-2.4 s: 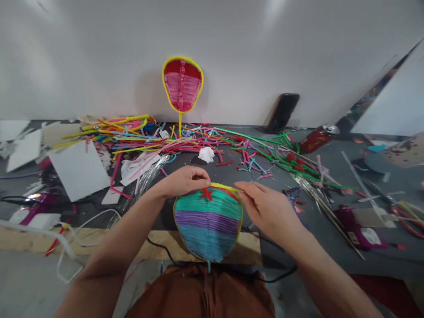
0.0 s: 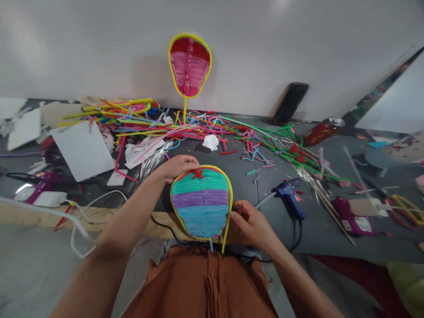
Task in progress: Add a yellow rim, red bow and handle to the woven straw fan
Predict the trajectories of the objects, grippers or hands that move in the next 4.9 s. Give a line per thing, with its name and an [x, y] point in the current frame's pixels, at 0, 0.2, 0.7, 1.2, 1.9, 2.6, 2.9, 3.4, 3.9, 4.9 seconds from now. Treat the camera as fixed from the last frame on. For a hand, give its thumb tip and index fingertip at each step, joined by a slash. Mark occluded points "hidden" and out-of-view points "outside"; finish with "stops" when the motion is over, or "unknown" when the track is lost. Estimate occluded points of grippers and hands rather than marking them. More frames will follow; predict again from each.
green, purple and blue woven fan: [202, 204] [207, 206] [218, 205] [222, 203] stops
yellow pipe cleaner: [231, 193] [253, 180] [236, 165] [240, 163] [237, 164] [249, 159] [304, 156] [273, 162] [273, 162] [304, 135]
blue hot glue gun: [289, 197] [289, 197] [289, 197] [289, 197] [289, 197] [289, 197] [289, 197] [289, 197] [289, 182] [292, 183]
left hand: [201, 167]/[199, 169] [211, 168]/[208, 172] [225, 165]/[222, 176] [222, 175]/[226, 177] [226, 174]/[227, 177] [228, 174]/[227, 178] [227, 173]/[225, 177] [228, 171]/[226, 176] [227, 171]/[226, 175] [230, 167]/[238, 159]
right hand: [233, 209]/[234, 206] [250, 184]/[246, 176] [240, 172]/[234, 177] [246, 171]/[241, 176] [245, 171]/[239, 178] [255, 169]/[248, 173] [280, 149]/[274, 148] [274, 161]/[271, 156] [284, 185]/[283, 181] [300, 155]/[293, 154]

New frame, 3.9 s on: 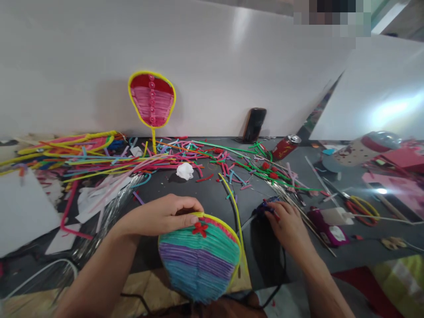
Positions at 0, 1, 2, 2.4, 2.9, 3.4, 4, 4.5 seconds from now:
yellow pipe cleaner: [237, 216] [266, 187] [227, 176] [237, 177] [238, 178] [234, 178] stops
blue hot glue gun: [268, 208] [269, 219] [267, 209] [266, 209] [314, 217] [262, 224] [261, 223] [284, 223]
left hand: [200, 220]/[202, 220] [203, 215]/[212, 199] [206, 205]/[201, 209] [207, 205]/[202, 209] [205, 205]/[203, 210] stops
right hand: [265, 211]/[264, 205] [271, 187]/[265, 186] [270, 203]/[272, 198] [268, 218]/[273, 205] [308, 221]/[295, 224] [263, 236]/[244, 222] [260, 235]/[242, 222] [280, 231]/[266, 211]

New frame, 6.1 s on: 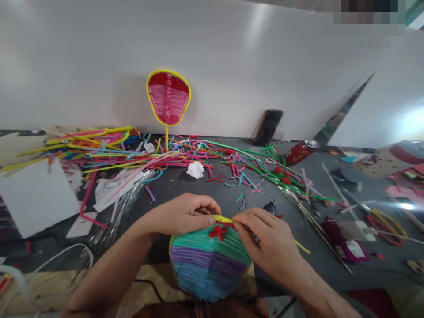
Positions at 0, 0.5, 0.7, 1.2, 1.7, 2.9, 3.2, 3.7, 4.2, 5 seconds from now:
yellow pipe cleaner: [265, 229] [262, 229] [265, 230] [262, 229] [263, 232] [227, 222] [227, 222] [279, 240] [284, 243] [279, 244]
left hand: [217, 223]/[220, 219] [216, 222]/[218, 221] [215, 223]/[218, 221] [215, 222]/[218, 222] [217, 224]/[219, 223] [216, 228]/[220, 224] [215, 228]/[219, 224] [215, 228]/[219, 225] [220, 224]/[221, 224] [214, 223]/[223, 206]
right hand: [240, 222]/[233, 225] [238, 221]/[232, 224] [239, 221]/[233, 224] [238, 224]/[231, 226] [245, 222]/[230, 225] [248, 225]/[231, 228] [251, 226]/[231, 227] [246, 226]/[230, 227] [243, 228]/[231, 230] [238, 230]/[225, 231]

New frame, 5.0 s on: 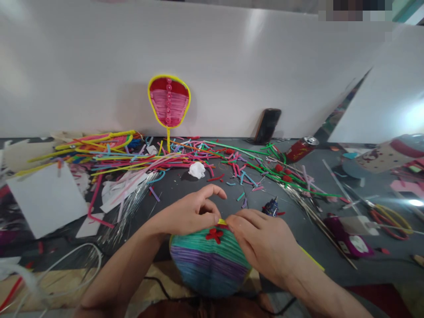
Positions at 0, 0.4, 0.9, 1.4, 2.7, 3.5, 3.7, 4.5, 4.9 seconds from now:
yellow pipe cleaner: [278, 237] [300, 249] [301, 252] [228, 222] [223, 222] [259, 217] [262, 214] [266, 206] [288, 219]
blue hot glue gun: [270, 208] [270, 208] [270, 208] [270, 208] [270, 208] [270, 208] [270, 208] [289, 226] [304, 241]
left hand: [216, 219]/[224, 203] [224, 222]/[225, 204] [222, 220]/[227, 198] [217, 219]/[225, 195] [214, 230]/[227, 198] [216, 216]/[226, 200] stops
right hand: [239, 225]/[227, 227] [236, 223]/[227, 227] [232, 222]/[225, 224] [241, 229]/[233, 226] [237, 225]/[233, 230] [274, 217]/[270, 209] [281, 221]/[278, 219] [285, 231]/[284, 217] [303, 253]/[281, 254]

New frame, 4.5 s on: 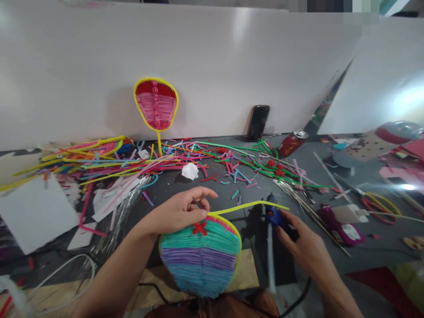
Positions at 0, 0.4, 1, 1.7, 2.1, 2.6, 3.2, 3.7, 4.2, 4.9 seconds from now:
yellow pipe cleaner: [255, 203] [277, 215] [220, 216] [236, 215] [236, 214] [247, 218] [236, 217] [222, 225] stops
blue hot glue gun: [280, 221] [290, 235] [261, 230] [260, 230] [266, 232] [284, 209] [281, 215] stops
right hand: [279, 226]/[277, 212] [293, 247]/[274, 250] [263, 245]/[250, 247] [260, 243]/[249, 233] [267, 246]/[255, 229] [288, 217]/[287, 198] [234, 219]/[225, 209] [234, 236]/[224, 232] stops

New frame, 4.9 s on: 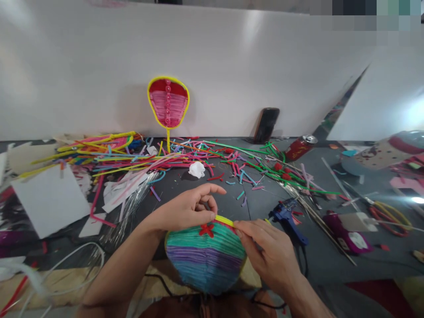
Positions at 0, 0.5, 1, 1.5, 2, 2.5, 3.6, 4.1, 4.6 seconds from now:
green, purple and blue woven fan: [206, 254] [206, 255] [207, 254] [203, 252] [200, 252] [198, 256] [201, 247] [200, 250] [199, 251]
yellow pipe cleaner: [229, 223] [229, 221] [229, 220] [239, 227] [232, 225] [230, 227] [262, 230] [272, 234] [241, 219]
blue hot glue gun: [287, 218] [287, 218] [287, 218] [287, 218] [287, 218] [287, 218] [286, 214] [333, 222] [280, 242]
left hand: [214, 217]/[224, 197] [221, 217]/[229, 199] [222, 219]/[232, 199] [213, 212]/[221, 193] [211, 210]/[217, 192] [215, 205]/[221, 197] [218, 210]/[222, 205] [217, 212]/[222, 206] [215, 212]/[222, 207]
right hand: [242, 231]/[232, 228] [240, 228]/[232, 227] [238, 226]/[230, 225] [251, 240]/[240, 231] [235, 239]/[231, 232] [235, 240]/[230, 233] [284, 217]/[288, 204] [321, 222]/[319, 207] [283, 255]/[270, 225]

